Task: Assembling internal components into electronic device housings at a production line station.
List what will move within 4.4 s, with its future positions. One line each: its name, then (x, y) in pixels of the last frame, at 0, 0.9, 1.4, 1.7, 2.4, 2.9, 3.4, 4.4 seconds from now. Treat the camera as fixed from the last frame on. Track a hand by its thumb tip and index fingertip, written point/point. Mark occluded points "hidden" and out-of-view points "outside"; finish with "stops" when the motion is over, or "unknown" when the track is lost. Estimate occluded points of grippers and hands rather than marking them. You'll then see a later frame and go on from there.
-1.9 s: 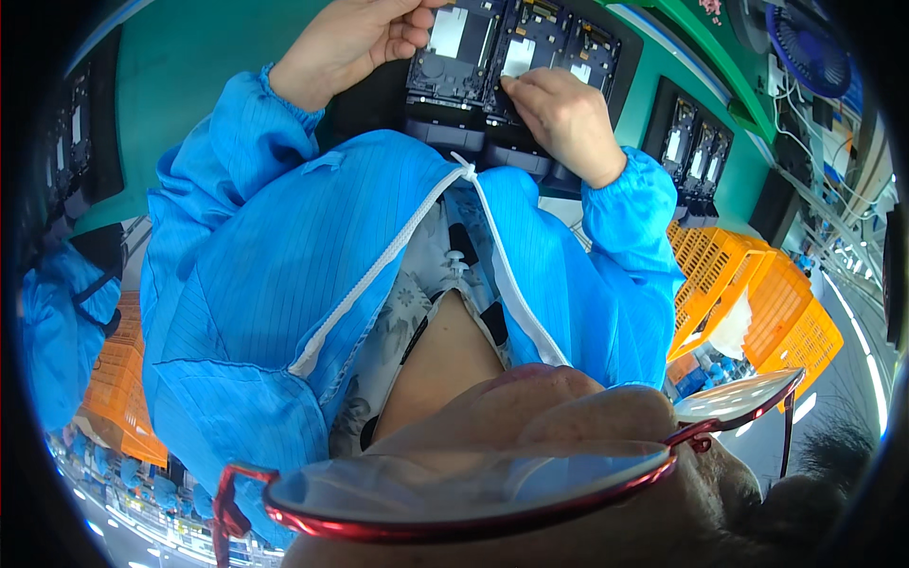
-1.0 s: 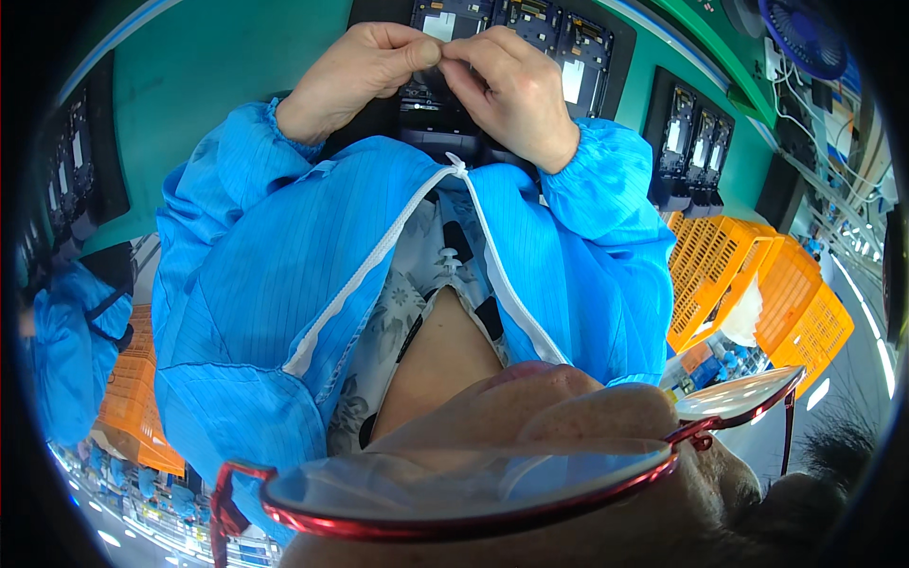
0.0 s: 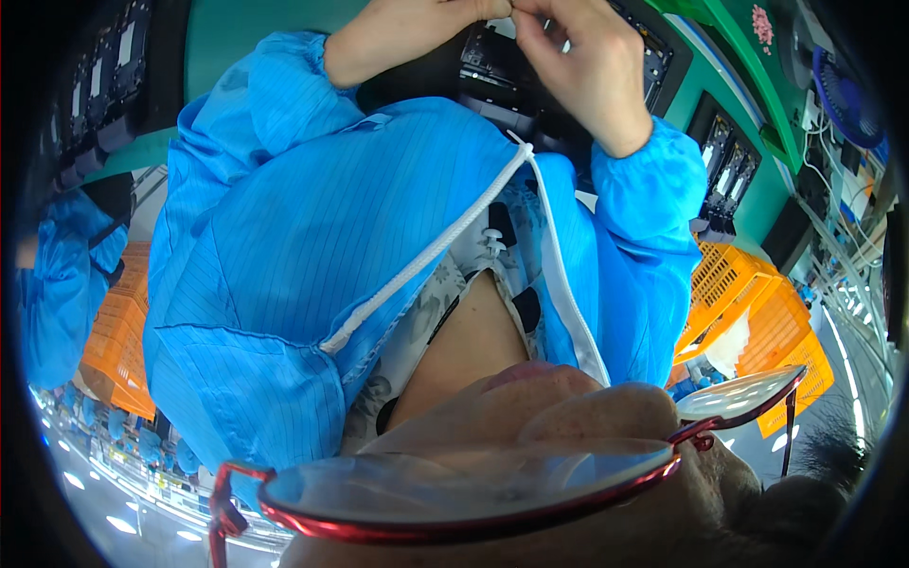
black tray with three device housings: (568, 57) (568, 57) (568, 57) (568, 57) (568, 57) (568, 57) (558, 81) (709, 153)
left hand: (497, 7)/(495, 12) (452, 25)/outside (456, 26)/outside (457, 27)/outside (456, 25)/outside (455, 27)/outside (399, 21)/(390, 12) (689, 119)/(663, 110)
right hand: (525, 20)/(528, 8) (509, 42)/(507, 33) (504, 45)/(505, 39) (512, 48)/(507, 37) (505, 56)/(506, 50) (513, 58)/(492, 39) (664, 117)/(669, 111) (748, 178)/(743, 178)

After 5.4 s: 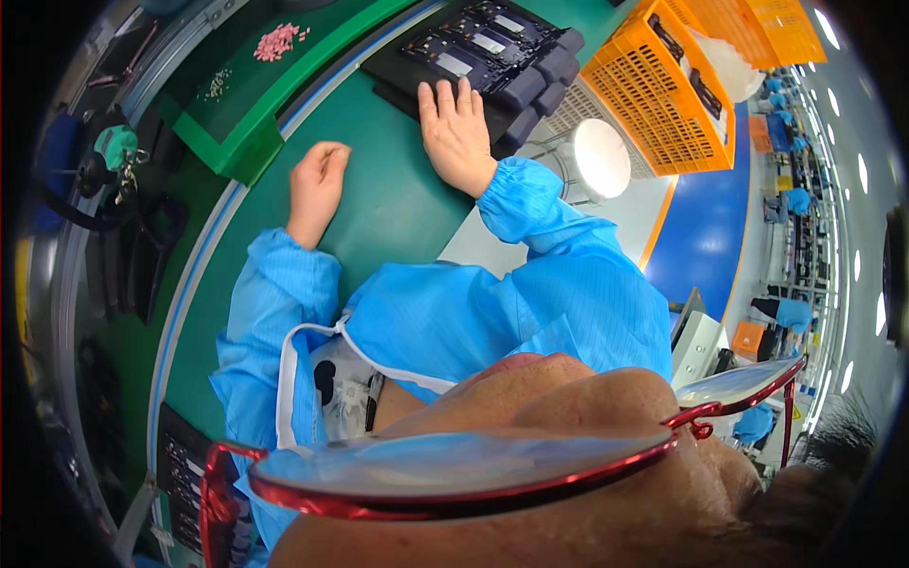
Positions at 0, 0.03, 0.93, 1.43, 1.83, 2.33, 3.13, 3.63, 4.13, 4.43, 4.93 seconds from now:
black tray with three device housings: (480, 57) (483, 52) (556, 7) stops
black tray with three device housings: (192, 483) (192, 483) (192, 483) (192, 483) (192, 483) (212, 481) (272, 288) (280, 277) (287, 281) stops
green and black electric screwdriver: (105, 159) (105, 159) (105, 159) (105, 159) (105, 159) (105, 159) (105, 159) (105, 159) (105, 159) (105, 159) (111, 104)
left hand: (348, 149)/(350, 149) (344, 151)/(345, 151) (375, 173)/(367, 178) (284, 188)/(287, 184) (204, 463)/(202, 449) (261, 476)/(259, 460) (268, 490)/(256, 476) (177, 361)/(185, 350) (240, 89)/(238, 86) (199, 157)/(192, 141) (213, 303)/(202, 290)
right hand: (431, 126)/(425, 87) (435, 121)/(431, 83) (537, 9)/(542, 12) (345, 218)/(329, 212) (211, 419)/(216, 416) (214, 424)/(225, 415) (345, 179)/(354, 176) (336, 176)/(339, 156) (335, 197)/(342, 187) (153, 197)/(144, 167) (120, 61)/(129, 56)

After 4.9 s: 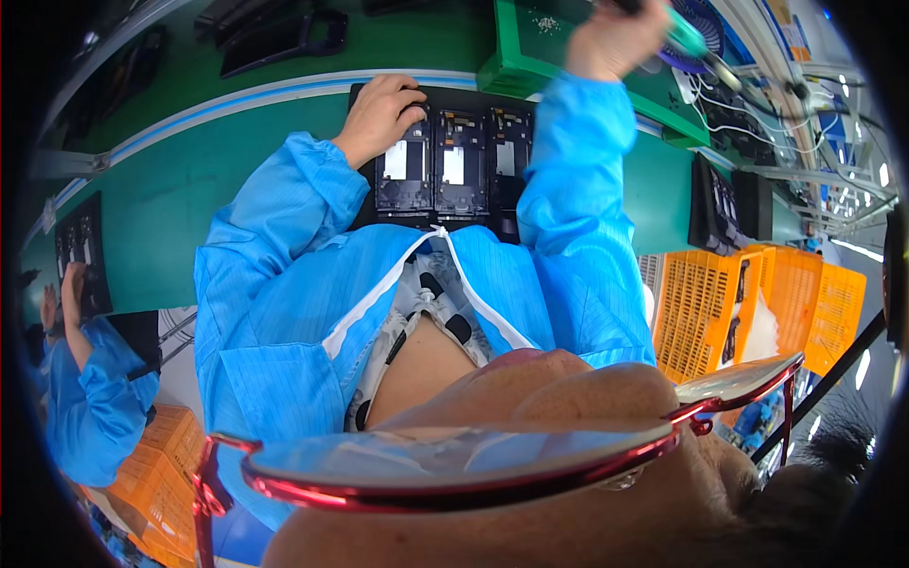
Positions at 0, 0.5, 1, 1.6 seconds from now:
green and black electric screwdriver: (660, 20) (660, 86) (646, 67) (658, 75)
left hand: (420, 111)/(421, 95) (418, 112)/(420, 92) (416, 111)/(419, 91) (520, 42)/(516, 34)
right hand: (659, 2)/outside (678, 69)/(667, 70) (664, 49)/(649, 54) (685, 62)/(664, 61)

